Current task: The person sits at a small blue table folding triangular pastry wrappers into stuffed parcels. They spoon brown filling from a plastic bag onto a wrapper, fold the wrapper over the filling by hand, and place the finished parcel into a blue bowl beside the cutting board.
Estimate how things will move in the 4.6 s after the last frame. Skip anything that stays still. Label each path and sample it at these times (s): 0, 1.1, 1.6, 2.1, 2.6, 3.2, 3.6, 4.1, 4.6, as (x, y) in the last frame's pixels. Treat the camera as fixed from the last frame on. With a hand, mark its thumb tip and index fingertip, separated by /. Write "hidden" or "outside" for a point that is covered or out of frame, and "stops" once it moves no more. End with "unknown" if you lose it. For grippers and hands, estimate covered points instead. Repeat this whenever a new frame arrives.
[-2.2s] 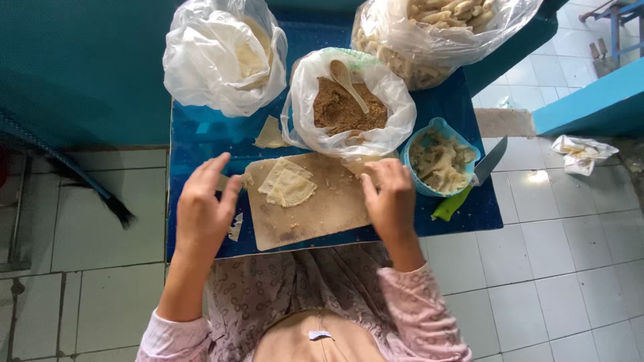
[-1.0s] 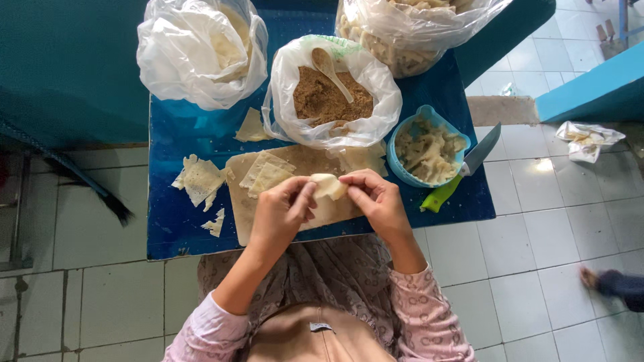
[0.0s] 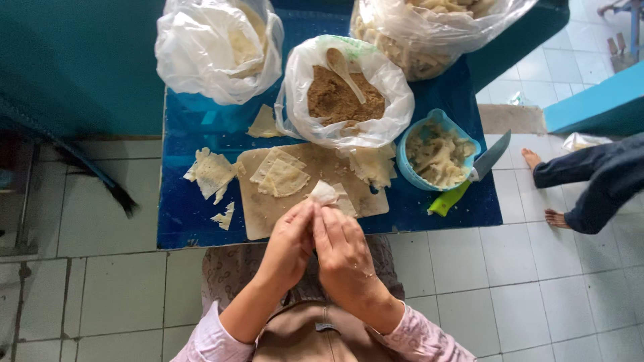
wrinkled pastry wrapper: (323, 194) (256, 205) (261, 211) stops
torn pastry wrapper piece: (212, 172) (212, 172) (205, 160) (236, 146) (253, 185) (329, 201) hidden hidden hidden
left hand: (309, 205)/(330, 200) (180, 170)/(160, 153) (186, 156)/(184, 153) (226, 156)/(242, 149) (245, 196)/(236, 187) (209, 192)/(209, 179) (320, 218)/(322, 214) (326, 204)/(317, 189) (325, 206)/(324, 196)
right hand: (324, 234)/(318, 210) (247, 232)/(243, 202) (257, 131)/(260, 132) (230, 161)/(228, 147) (257, 196)/(251, 183) (350, 204)/(339, 201) (324, 223)/(333, 215) (346, 214)/(354, 202) (334, 177)/(333, 175)

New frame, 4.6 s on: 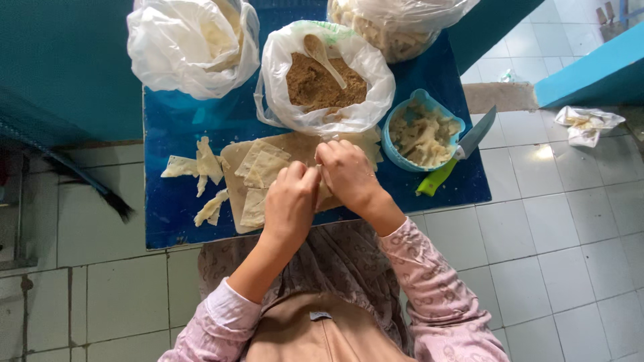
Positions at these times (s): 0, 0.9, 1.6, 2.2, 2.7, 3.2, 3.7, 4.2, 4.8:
translucent plastic spoon: (323, 59) (323, 59) (323, 59) (323, 59) (321, 51) (337, 66) (335, 84) (337, 83) (342, 176)
pale triangular pastry wrapper: (324, 193) (318, 182) (320, 177) (328, 182) (319, 171) (319, 174) stops
left hand: (315, 192)/(313, 182) (315, 216)/(317, 186) (316, 182)/(306, 173) (313, 179)/(304, 171) (308, 179)/(300, 173) (304, 175)/(297, 173) stops
right hand: (322, 163)/(322, 161) (403, 170)/(407, 159) (355, 178)/(325, 153) (366, 161)/(365, 150) (330, 57)/(335, 55) (346, 65)/(347, 65) (353, 75)/(349, 75) (355, 75)/(350, 75) (367, 171)/(364, 169)

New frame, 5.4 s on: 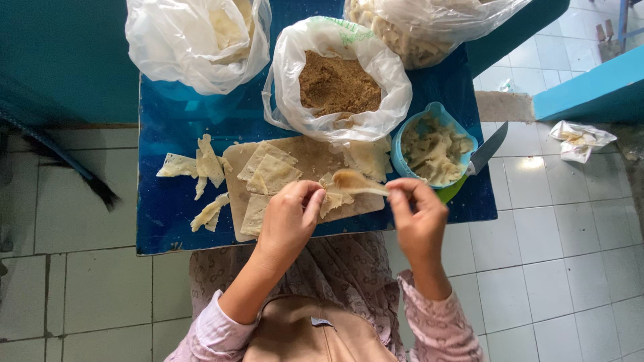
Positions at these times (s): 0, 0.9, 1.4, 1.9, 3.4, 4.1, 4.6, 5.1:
translucent plastic spoon: (360, 185) (340, 83) stops
pale triangular pastry wrapper: (334, 196) (331, 192) (328, 191) (330, 191) (326, 199) (328, 194) (327, 184) hidden
left hand: (321, 193)/(319, 190) (320, 193)/(315, 192) (321, 193)/(316, 194) (309, 215)/(319, 194) (321, 202)/(310, 199) (309, 214)/(319, 182) (236, 184)/(231, 141) (198, 182)/(164, 147)
right hand: (394, 188)/(390, 184) (352, 190)/(352, 184) (340, 202)/(336, 191) (336, 197)/(341, 197) (333, 206)/(337, 204) (340, 211)/(336, 186) (334, 198)/(334, 181) outside

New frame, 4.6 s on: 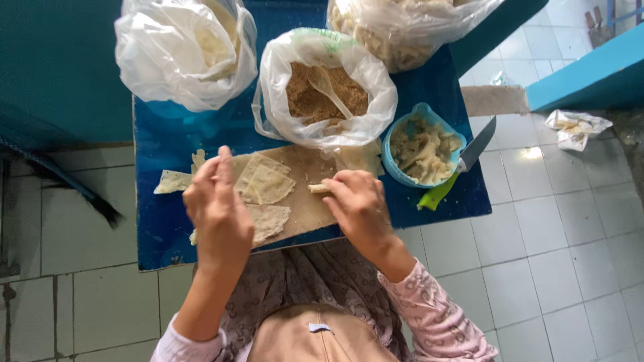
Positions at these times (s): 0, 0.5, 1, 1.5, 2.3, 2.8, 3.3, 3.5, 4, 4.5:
wrinkled pastry wrapper: (267, 221) (267, 221) (267, 221) (264, 221) (320, 203) stops
large yellowish pastry wrapper: hidden hidden hidden (358, 164) (358, 164) (371, 167) (366, 169) (354, 164) (306, 187) (159, 224)
left hand: (231, 194)/(224, 153) (195, 194)/(160, 163) (234, 171)/(233, 164) (253, 230)/(243, 227) (310, 206)/(310, 179) (337, 189)/(340, 174) (337, 171)/(348, 167) (347, 177)/(354, 167) (302, 199)/(310, 191) (154, 230)/(157, 220)
right hand: (329, 202)/(327, 185) outside (289, 198)/(275, 185) (281, 222)/(285, 216) (349, 198)/(350, 185) (379, 164)/(374, 165) (378, 171)/(375, 168) (361, 179)/(361, 174) (313, 217)/(319, 200) (212, 157)/(214, 154)

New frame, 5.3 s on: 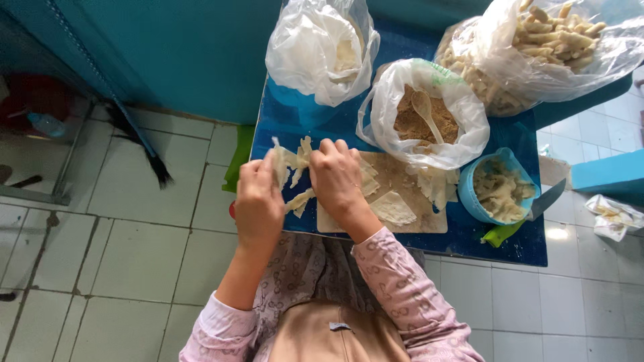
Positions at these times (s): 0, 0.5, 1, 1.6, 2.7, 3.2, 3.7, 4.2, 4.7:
wrinkled pastry wrapper: (392, 208) (392, 208) (392, 208) (392, 208) (392, 208) (392, 208) (392, 208) (401, 217) (404, 218)
large yellowish pastry wrapper: (279, 163) (319, 157) (330, 167) (299, 181) stops
small thin pastry wrapper piece: hidden hidden hidden (339, 192) (388, 244) (399, 226) hidden hidden hidden
left hand: (273, 178)/(271, 153) (321, 161)/(314, 140) (314, 182)/(311, 150) (331, 198)/(330, 189) (380, 238)/(378, 232) (391, 221)/(393, 213) (384, 222)/(381, 205) (387, 206)/(384, 200) (396, 197)/(397, 189)
right hand: (310, 167)/(315, 166) (337, 160)/(330, 160) (344, 167)/(342, 158) (350, 193)/(351, 185) (399, 243)/(401, 225) (412, 224)/(415, 220) (493, 237)/(493, 221) (440, 223)/(426, 187) (430, 227)/(432, 187)

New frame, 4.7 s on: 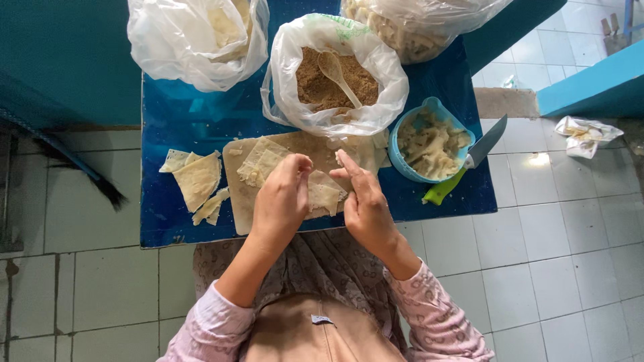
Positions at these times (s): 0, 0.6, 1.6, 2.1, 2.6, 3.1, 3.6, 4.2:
translucent plastic spoon: (338, 77) (338, 77) (338, 77) (334, 78) (333, 89) (347, 91) (341, 97) (351, 133)
left hand: (307, 173)/(306, 163) (306, 171)/(302, 152) (308, 190)/(298, 183) (305, 191)/(299, 185) (303, 188)/(296, 184) (304, 193)/(297, 191) stops
right hand: (355, 196)/(341, 153) (349, 191)/(330, 155) (424, 198)/(429, 160) (348, 100)/(356, 101) (347, 86)/(344, 85) (366, 88)/(360, 88) (366, 94)/(362, 95) (383, 133)/(380, 131)

